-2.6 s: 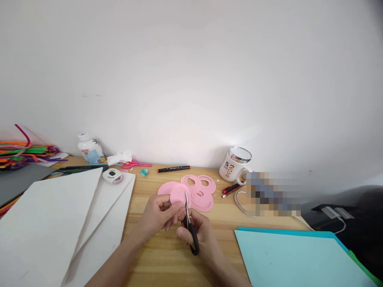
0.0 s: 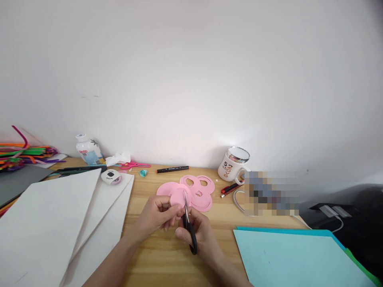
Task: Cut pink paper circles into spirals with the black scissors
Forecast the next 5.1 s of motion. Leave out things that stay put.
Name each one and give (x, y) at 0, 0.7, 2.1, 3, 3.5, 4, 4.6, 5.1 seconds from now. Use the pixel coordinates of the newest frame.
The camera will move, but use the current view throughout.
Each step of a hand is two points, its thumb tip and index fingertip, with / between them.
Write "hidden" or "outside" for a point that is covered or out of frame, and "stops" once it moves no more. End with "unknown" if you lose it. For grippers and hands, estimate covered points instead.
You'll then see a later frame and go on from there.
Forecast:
left hand: (182, 205)/(178, 219) (180, 202)/(173, 216) (182, 205)/(178, 222) (182, 203)/(176, 218) (179, 200)/(167, 218) (177, 198)/(167, 215) (182, 203)/(178, 220) (182, 203)/(173, 221)

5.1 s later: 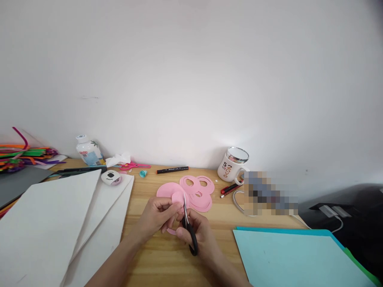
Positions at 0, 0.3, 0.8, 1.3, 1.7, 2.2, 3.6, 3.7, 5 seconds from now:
black-handled scissors: (187, 224) (187, 223) (188, 224) (188, 223) (186, 224) (187, 223) (187, 223) (187, 223) (189, 214)
pink paper spiral: (178, 201) (178, 199) (178, 199) (178, 198) (177, 199) (178, 200) (180, 201) (179, 202) (175, 222)
left hand: (181, 203)/(173, 221) (181, 202)/(170, 220) (178, 200)/(169, 217) (176, 197)/(171, 212) (180, 201)/(172, 219) (181, 203)/(173, 219) (180, 200)/(172, 217) (180, 200)/(172, 217) (164, 187)/(165, 193)
right hand: (177, 232)/(180, 225) (175, 231)/(180, 226) (174, 232)/(180, 227) (174, 230)/(181, 226) (173, 234)/(179, 229) (176, 233)/(181, 226) (175, 236)/(180, 223) (175, 235)/(180, 222) (187, 216)/(186, 203)

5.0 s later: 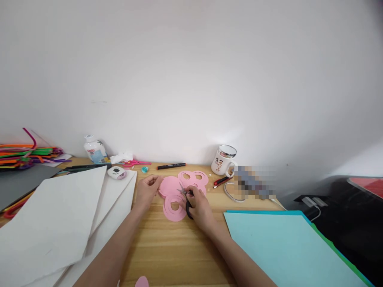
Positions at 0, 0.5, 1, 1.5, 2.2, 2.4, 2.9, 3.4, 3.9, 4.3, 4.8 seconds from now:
black-handled scissors: (187, 200) (185, 202) (220, 185) (214, 186) (206, 187) (204, 189) (199, 191) (199, 192) (201, 191) (198, 193) (187, 204)
pink paper spiral: (175, 207) (175, 207) (197, 184) (199, 181) (202, 177) stops
pink paper circle: (170, 187) (170, 187) (170, 187) (173, 186) (173, 184) (173, 184) (175, 181) (173, 174) (186, 182) (183, 182) (176, 176)
left hand: (165, 178)/(166, 183) (170, 191)/(173, 189) (174, 194)/(173, 190) (173, 196)/(173, 191) (169, 186)/(170, 191) (169, 185)/(170, 190) (170, 185)/(168, 191) (166, 181)/(167, 183) (176, 182)/(173, 188) (185, 194)/(180, 208) (180, 188)/(177, 200)
right hand: (185, 202)/(184, 191) (191, 206)/(181, 195) (210, 181)/(217, 178) unknown

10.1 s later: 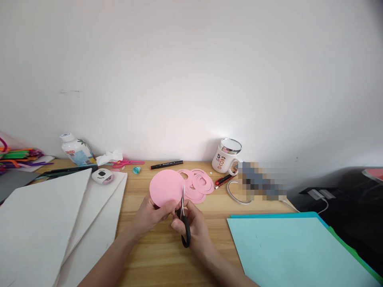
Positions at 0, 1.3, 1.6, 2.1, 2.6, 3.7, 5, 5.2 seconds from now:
left hand: (177, 202)/(174, 208) (178, 203)/(176, 202) (176, 202)/(172, 209) (173, 200)/(167, 212) (176, 203)/(174, 206) (173, 201)/(168, 213) (176, 204)/(171, 208) (174, 203)/(169, 210)

